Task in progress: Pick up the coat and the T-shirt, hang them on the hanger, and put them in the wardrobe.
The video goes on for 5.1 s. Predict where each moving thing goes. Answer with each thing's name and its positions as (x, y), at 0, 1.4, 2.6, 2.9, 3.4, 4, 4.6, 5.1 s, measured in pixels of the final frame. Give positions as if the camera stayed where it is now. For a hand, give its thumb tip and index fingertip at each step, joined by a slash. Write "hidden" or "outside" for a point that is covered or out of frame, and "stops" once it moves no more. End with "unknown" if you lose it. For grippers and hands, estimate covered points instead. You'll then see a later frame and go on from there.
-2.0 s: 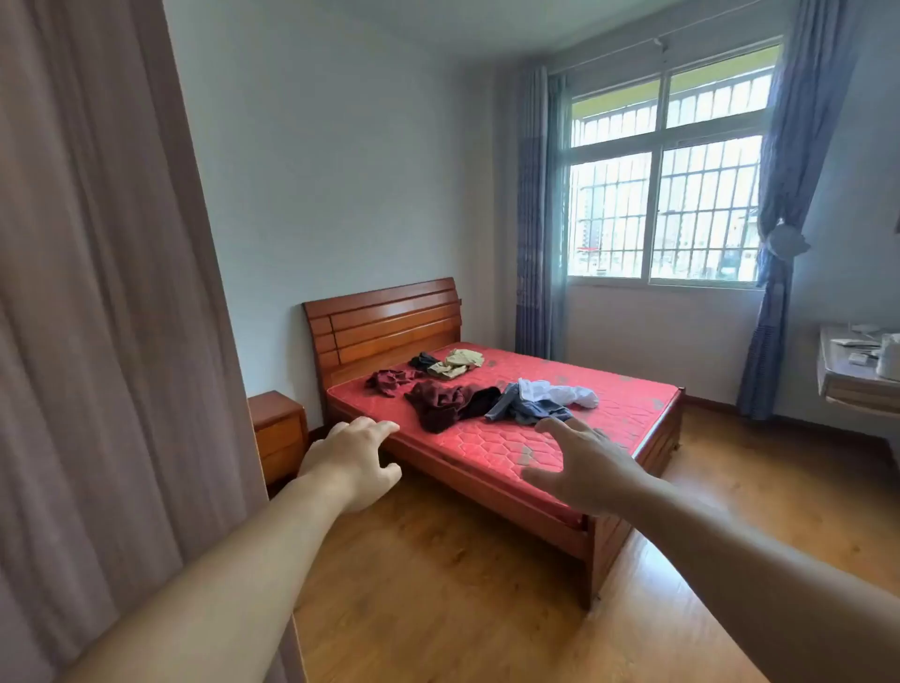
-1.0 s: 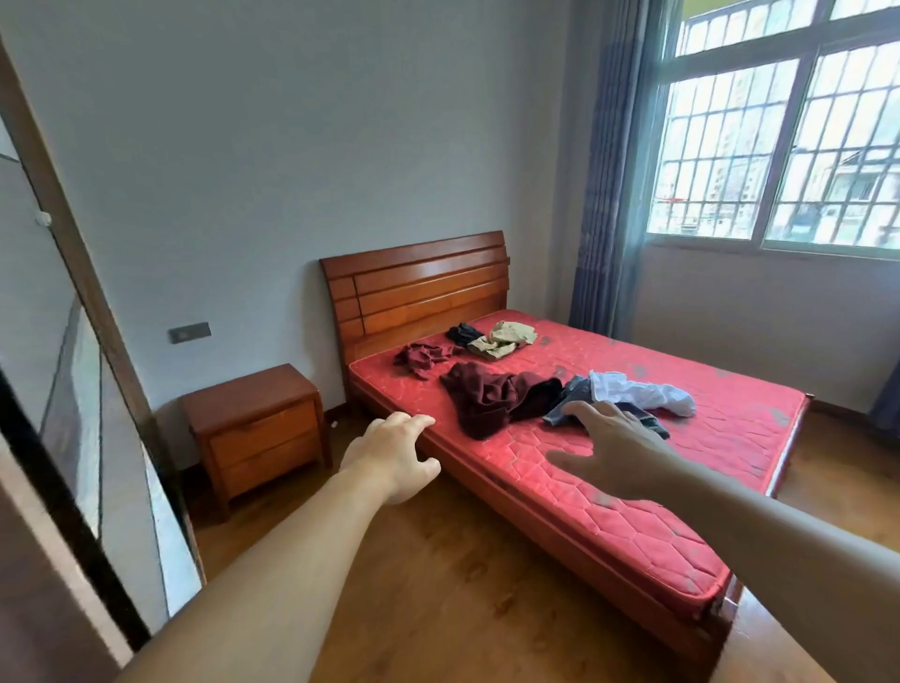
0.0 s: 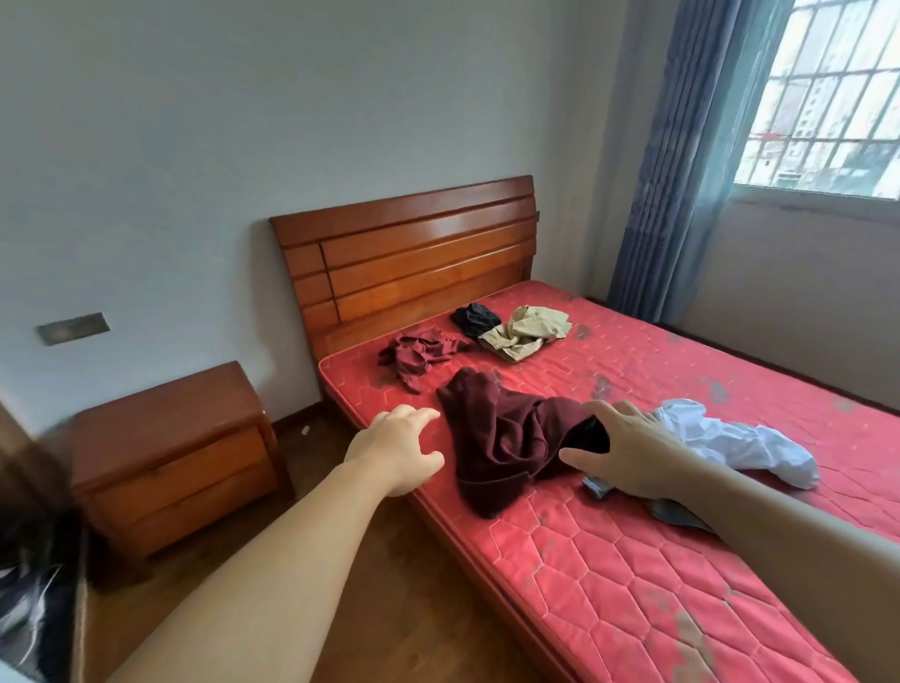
burgundy coat with black lining: (506, 438) (506, 438) (508, 416) (518, 369) (537, 259) (501, 209) (478, 172) (495, 208)
left hand: (439, 447)/(439, 404) (495, 311)/(504, 305) (564, 382)/(555, 399) (560, 341)/(560, 341) (559, 227)/(571, 229) (533, 189)/(536, 194) (519, 151)/(516, 157) (508, 177)/(513, 176)
right hand: (556, 448)/(577, 403) (526, 296)/(552, 296) (543, 386)/(549, 384) (550, 348)/(550, 339) (588, 245)/(585, 249) (551, 159)/(550, 175) (544, 108)/(534, 114) unknown

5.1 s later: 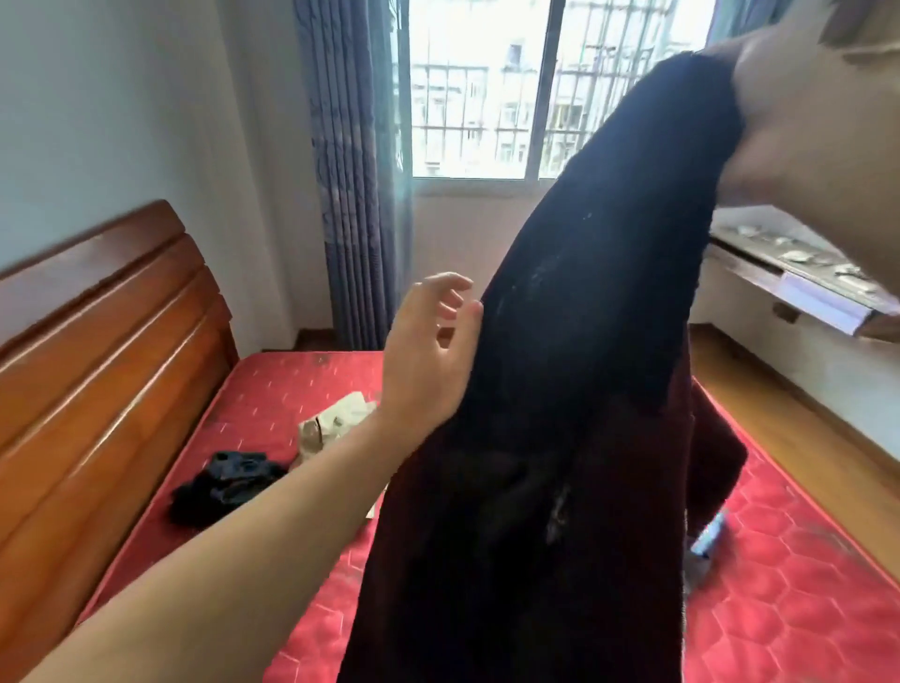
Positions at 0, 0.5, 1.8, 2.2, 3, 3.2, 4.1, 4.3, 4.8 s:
burgundy coat with black lining: (663, 475) (810, 577) outside (869, 563) outside outside hidden hidden hidden
left hand: (481, 306)/(473, 293) (720, 497)/(746, 502) outside outside outside outside unknown

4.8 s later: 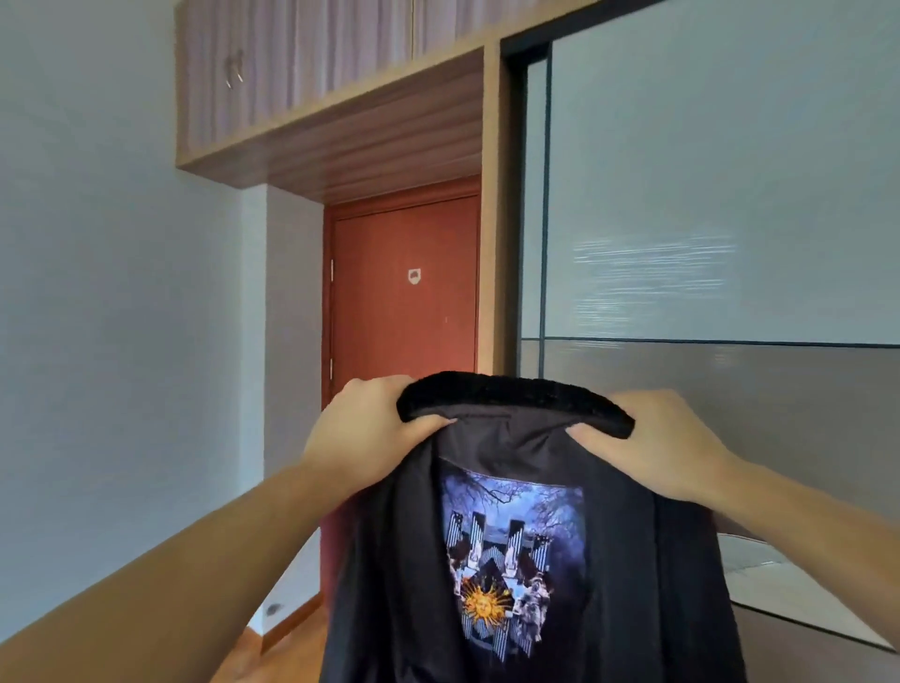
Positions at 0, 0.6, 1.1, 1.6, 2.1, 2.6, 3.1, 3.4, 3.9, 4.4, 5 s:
burgundy coat with black lining: (520, 549) (612, 533) (521, 484) (476, 461) (475, 461) (491, 472) (539, 477) (589, 474) (696, 492) (757, 508) (720, 471)
striped sliding wardrobe door: (717, 352) (717, 352) (717, 352) (717, 352) (677, 366) (677, 377) (746, 385) (805, 384) outside outside (800, 143)
left hand: (449, 409)/(417, 422) (596, 458)/(575, 421) (546, 444)/(535, 411) (490, 428)/(479, 427) (483, 428)/(470, 430) (498, 441)/(480, 442) (551, 444)/(542, 442) (596, 445)/(584, 445) (704, 451)/(694, 448) (769, 462)/(760, 456) (725, 403)/(715, 407)
right hand: (574, 427)/(613, 451) (620, 428)/(620, 445) (522, 389)/(516, 397) (467, 392)/(479, 402) (520, 413)/(528, 402) (534, 413)/(548, 406) (587, 416)/(604, 416) (632, 417)/(654, 421) (746, 430)/(771, 433) (860, 442)/(899, 451) (735, 430)/(738, 421)

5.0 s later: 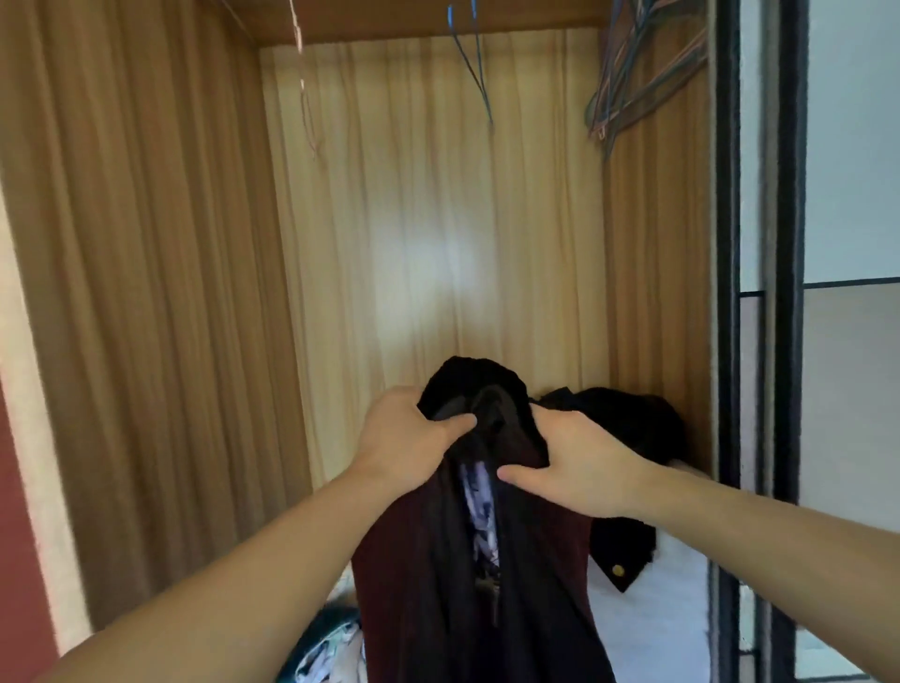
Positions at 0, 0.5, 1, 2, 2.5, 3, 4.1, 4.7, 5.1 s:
burgundy coat with black lining: (478, 549) (359, 404) (382, 284) (415, 204) (398, 227) (364, 282) (388, 540) outside outside
blue wire hanger: (472, 56) (472, 56) (472, 56) (475, 52) (491, 86) (435, 166) (595, 428) outside outside
left hand: (474, 419)/(461, 431) (287, 306)/(253, 267) (319, 142)/(316, 169) (400, 71)/(393, 89) (383, 121)/(377, 140) (364, 190)/(360, 205) (384, 272)/(356, 283) outside/(371, 675) (470, 575)/(460, 629)
right hand: (493, 465)/(496, 443) (452, 210)/(457, 183) (447, 152)/(457, 149) (449, 21)/(447, 31) (469, 103)/(475, 113) (413, 153)/(417, 160) (417, 292)/(429, 329) (510, 566)/(519, 647) outside

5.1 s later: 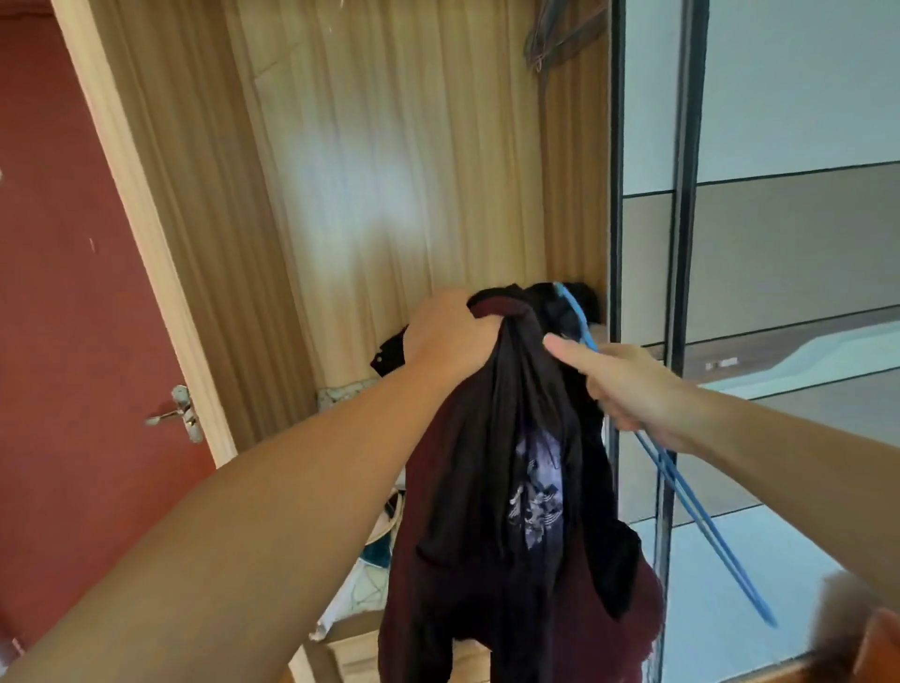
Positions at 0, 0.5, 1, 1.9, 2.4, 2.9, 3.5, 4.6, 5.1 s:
burgundy coat with black lining: (513, 493) (510, 536) (510, 528) (577, 581) (537, 571) (466, 552) (440, 548) (511, 480) (467, 512)
blue wire hanger: (654, 444) (638, 438) (641, 459) (693, 471) (664, 382) (481, 397) (427, 379) (475, 287) (418, 322)
left hand: (501, 303)/(496, 329) (473, 336)/(469, 338) (469, 297)/(474, 294) (613, 375)/(572, 360) (591, 318)/(547, 319) (401, 354)/(371, 345) (370, 362)/(345, 362) (428, 285)/(405, 311) (369, 320)/(362, 314)
right hand: (545, 337)/(572, 366) (636, 365)/(642, 423) (620, 387)/(625, 447) (633, 351)/(652, 387) (609, 518)/(641, 489) (591, 445)/(598, 453) (513, 349)/(540, 361) (539, 303)/(563, 288) (486, 356)/(482, 367)

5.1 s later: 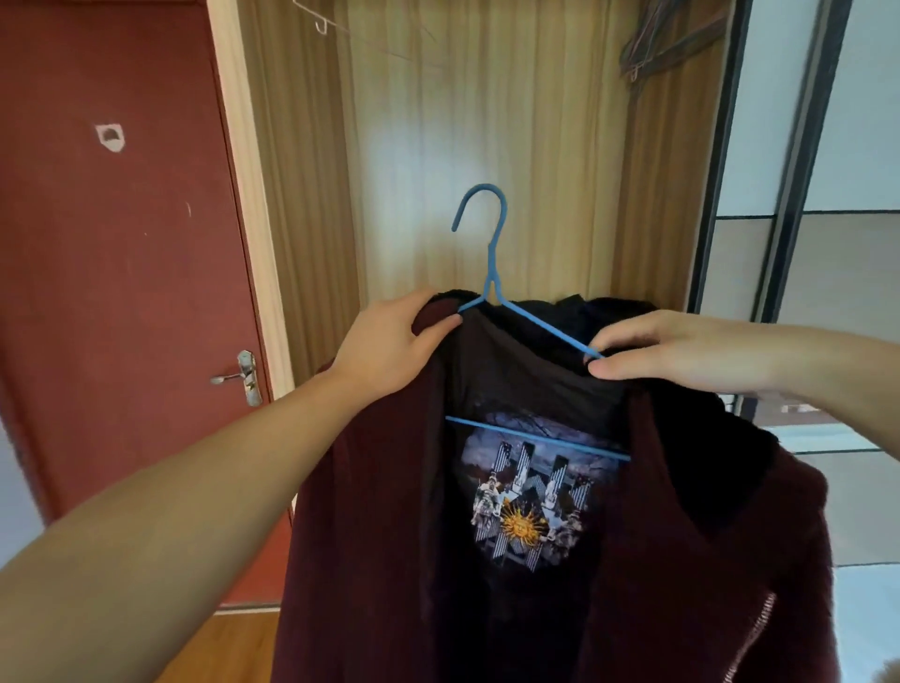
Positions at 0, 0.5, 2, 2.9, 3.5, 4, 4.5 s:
burgundy coat with black lining: (534, 514) (512, 511) (655, 276) (594, 135) (565, 111) (515, 117) (503, 101)
blue wire hanger: (506, 321) (477, 310) outside outside outside outside outside
left hand: (456, 313)/(448, 306) (424, 300)/(413, 301) (842, 196)/(643, 56) (655, 73)/(623, 9) (576, 63)/(555, 5) (527, 72)/(514, 21) (511, 75)/(500, 48)
right hand: (575, 363)/(569, 374) (597, 405)/(605, 415) outside outside outside outside outside

